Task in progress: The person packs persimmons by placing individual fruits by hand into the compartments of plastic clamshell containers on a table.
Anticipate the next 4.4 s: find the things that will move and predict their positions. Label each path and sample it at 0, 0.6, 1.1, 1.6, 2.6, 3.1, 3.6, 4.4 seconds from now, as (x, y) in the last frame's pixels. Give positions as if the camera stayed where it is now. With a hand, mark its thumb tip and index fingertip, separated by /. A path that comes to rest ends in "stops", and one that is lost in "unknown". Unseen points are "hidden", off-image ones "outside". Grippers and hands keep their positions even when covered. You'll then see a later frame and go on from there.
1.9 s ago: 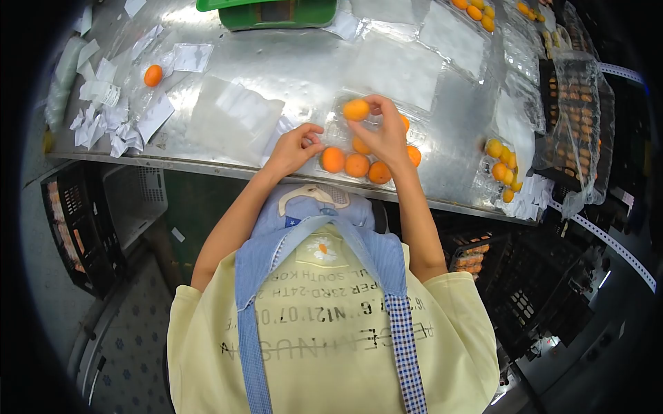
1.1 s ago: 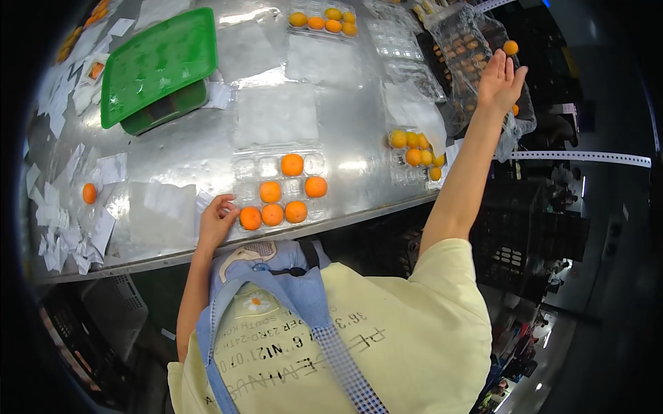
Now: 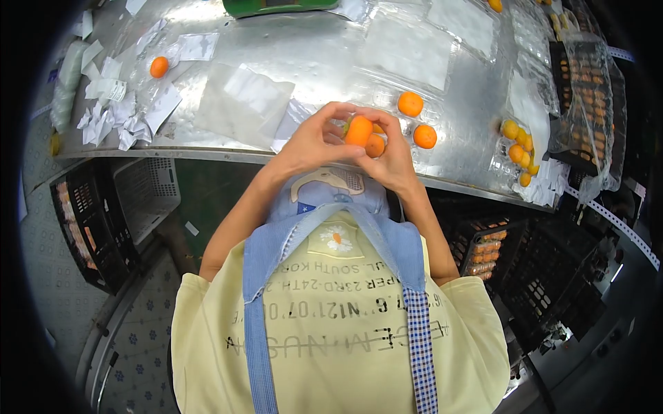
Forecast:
orange persimmon: (358, 130) (484, 95) hidden hidden hidden hidden hidden hidden
left hand: (358, 145)/(357, 112) (351, 137)/(351, 115) (341, 133)/(343, 121) (344, 136)/(345, 126) (373, 165)/(379, 133) (388, 166)/(392, 117) (402, 123)/(401, 106) (349, 79)/(347, 70)
right hand: (352, 151)/(364, 115) (488, 96)/(485, 95) (447, 109)/(452, 92) (374, 160)/(380, 134) (375, 137)/(375, 113) (395, 140)/(384, 129) (631, 127)/(618, 104) (381, 128)/(383, 110)

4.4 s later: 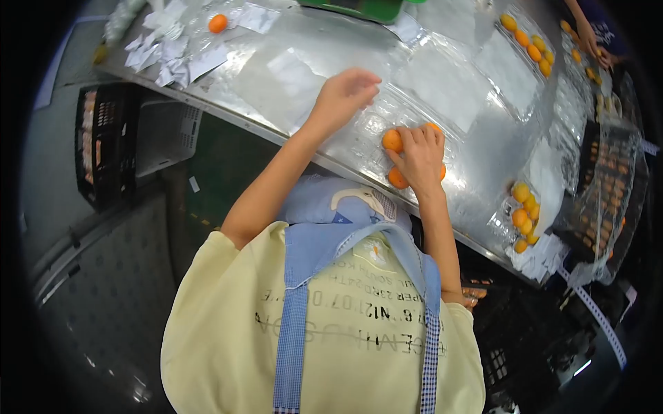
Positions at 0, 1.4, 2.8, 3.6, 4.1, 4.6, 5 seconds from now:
orange persimmon: (399, 177) (399, 177) (399, 177) (399, 177) (399, 177) (400, 176) (420, 168)
orange persimmon: (393, 141) (385, 136) (426, 124) (387, 105) stops
left hand: (377, 90)/(379, 83) (378, 142)/(396, 116) (367, 116)/(365, 111) unknown
right hand: (395, 147)/(401, 130) (387, 129)/(396, 123) (414, 131)/(432, 114) (384, 114)/(394, 94) (415, 144)/(432, 126) (396, 186)/(409, 168) (429, 173)/(429, 154)

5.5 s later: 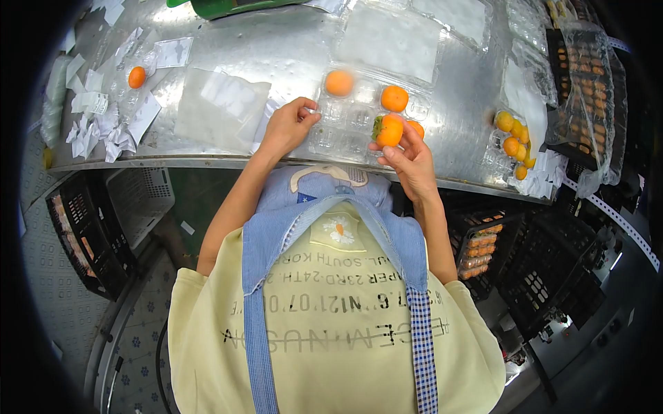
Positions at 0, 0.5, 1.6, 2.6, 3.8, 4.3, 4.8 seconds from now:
orange persimmon: (387, 130) (422, 118) hidden hidden hidden hidden hidden
orange persimmon: (339, 83) (339, 83) (339, 83) (339, 83) (372, 98) (437, 102) (430, 107)
orange persimmon: (394, 98) (394, 98) (394, 98) (394, 98) (434, 110) (479, 123) (469, 125)
orange persimmon: (413, 131) hidden (413, 132) (411, 132) (449, 142) (483, 151) (470, 148)
clear plastic clamshell container: (382, 81) (382, 81) (382, 81) (382, 81) (420, 84) (469, 101) (463, 104)
right hand: (385, 147)/(390, 116) (424, 125)/(418, 109) (416, 143)/(427, 122) (423, 134)/(429, 123) (465, 153)/(463, 142) (494, 161)/(491, 153) (492, 175)/(492, 166)

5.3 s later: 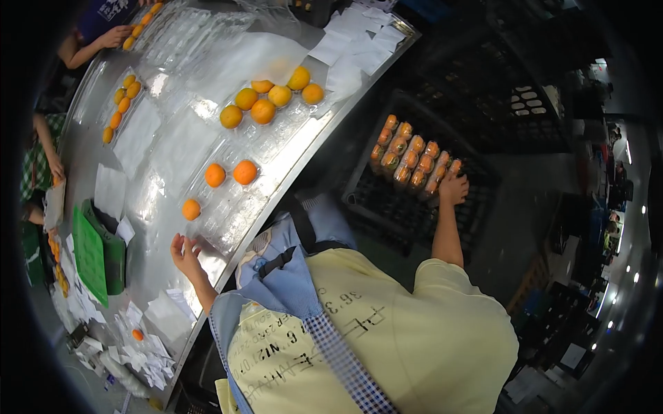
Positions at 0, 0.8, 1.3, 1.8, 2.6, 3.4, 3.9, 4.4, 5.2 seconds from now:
clear clamshell pack of twelve persimmons: (448, 178) (464, 189) (257, 185) (184, 263) (171, 274) (175, 265) (174, 277) (163, 287) (176, 276)
left hand: (186, 238)/(178, 233) (174, 236)/(169, 229) (180, 263)/(184, 243) (168, 324)/(161, 304) (177, 314)/(166, 308) (182, 305)/(171, 305) (187, 300)/(176, 299) (134, 287)/(122, 286) (133, 305)/(132, 302)
right hand: (449, 171)/(464, 174) (465, 200)/(485, 194) (273, 243)/(280, 205) (182, 261)/(183, 252) (177, 314)/(158, 309) (179, 311)/(167, 319) (131, 304)/(121, 307) (127, 307)/(119, 311) (196, 276)/(201, 273)

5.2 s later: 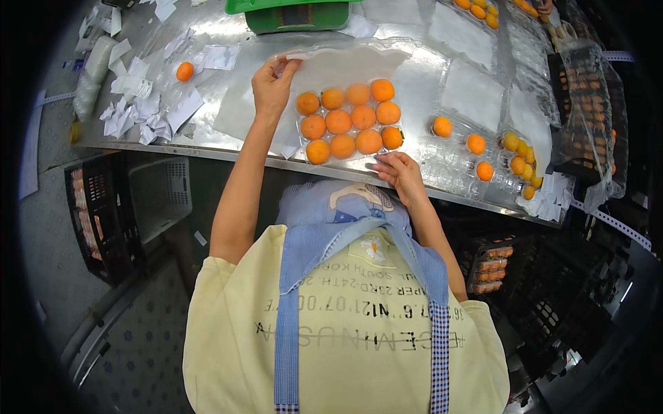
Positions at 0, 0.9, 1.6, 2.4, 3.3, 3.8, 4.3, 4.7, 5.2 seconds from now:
orange persimmon: (441, 126) (441, 126) (441, 126) (441, 126) (441, 126) (441, 126) (447, 124) (447, 127) (505, 150)
orange persimmon: (476, 144) (476, 144) (477, 144) (483, 169) (497, 177) (506, 157) stops
orange persimmon: (484, 171) (484, 171) (489, 174) (495, 178) (516, 183) (509, 180) (502, 177) stops
left hand: (295, 62)/(294, 58) (293, 78)/(292, 71) (291, 78)/(290, 71) (291, 78)/(288, 70) (287, 81)/(285, 72) (292, 83)/(290, 75) stops
right hand: (388, 155)/(384, 155) (453, 145)/(452, 138) (473, 151)/(486, 140) (482, 170)/(495, 165) (508, 171)/(515, 172) (500, 149)/(514, 143) (451, 129)/(455, 120) (462, 142)/(477, 129) (499, 150)/(506, 145)

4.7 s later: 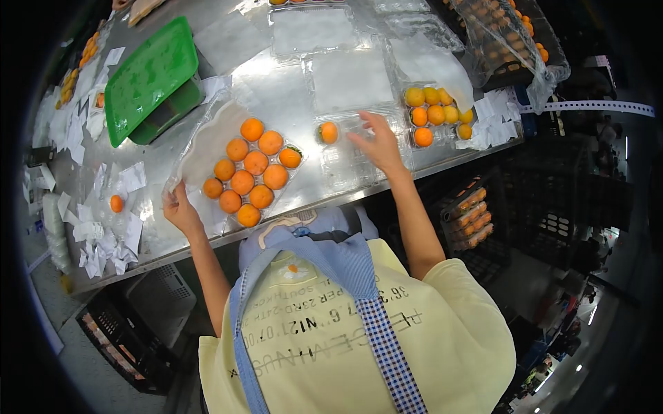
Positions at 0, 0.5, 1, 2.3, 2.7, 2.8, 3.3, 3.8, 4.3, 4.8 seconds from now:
orange persimmon: (327, 132) (404, 113) (439, 136) (439, 136) (439, 136) (439, 136) hidden hidden hidden hidden
clear plastic clamshell container: (355, 114) (355, 114) (354, 115) (430, 115) (282, 151) (239, 198) (169, 319) (139, 333) (91, 334) hidden
clear clamshell pack of twelve persimmons: (245, 167) (245, 167) (245, 167) (310, 148) (295, 160) stops
left hand: (178, 182)/(177, 175) (182, 183)/(180, 176) (178, 179)/(177, 172) (259, 101)/(235, 103) (197, 191)/(231, 159) (168, 249)/(192, 210) (160, 350)/(163, 341) (141, 362)/(140, 354) (93, 361)/(91, 355) unknown
right hand: (350, 137)/(360, 114) (396, 118)/(404, 108) (399, 125)/(411, 114) (471, 135)/(461, 143) (343, 114)/(338, 109) (282, 142)/(278, 139) (155, 309)/(156, 301) (118, 296)/(119, 290) (104, 274)/(105, 272) (85, 258)/(85, 254)

